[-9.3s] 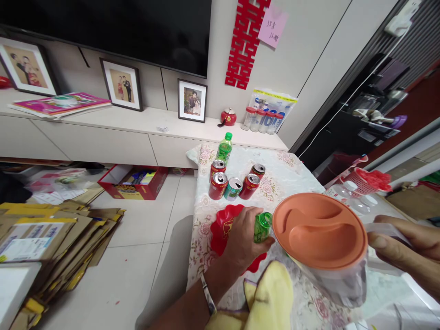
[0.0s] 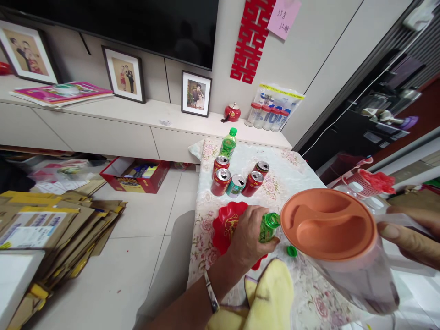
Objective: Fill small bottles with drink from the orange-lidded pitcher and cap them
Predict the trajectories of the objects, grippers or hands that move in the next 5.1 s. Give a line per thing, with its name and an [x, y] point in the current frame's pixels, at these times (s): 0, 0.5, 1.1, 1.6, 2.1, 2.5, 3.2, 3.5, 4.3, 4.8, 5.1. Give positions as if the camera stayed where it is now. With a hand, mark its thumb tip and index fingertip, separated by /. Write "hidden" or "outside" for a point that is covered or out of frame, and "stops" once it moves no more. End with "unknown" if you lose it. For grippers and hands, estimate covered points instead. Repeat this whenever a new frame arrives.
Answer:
right hand: [380, 234]/[384, 227] [378, 232]/[376, 223] [381, 231]/[377, 234] [381, 232]/[374, 234] [380, 231]/[374, 235] [385, 232]/[374, 234] [384, 233]/[371, 232] stops

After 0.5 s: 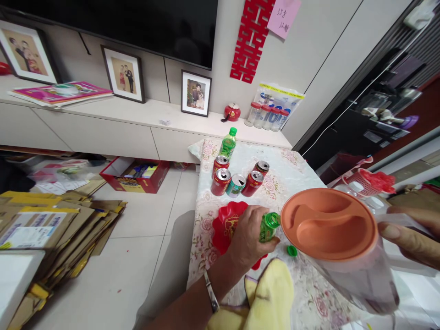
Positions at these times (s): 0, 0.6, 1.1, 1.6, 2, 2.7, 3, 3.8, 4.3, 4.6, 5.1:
right hand: [379, 232]/[376, 223] [381, 231]/[377, 234] [381, 232]/[374, 233] [380, 231]/[374, 235] [385, 232]/[374, 234] [384, 233]/[371, 232] stops

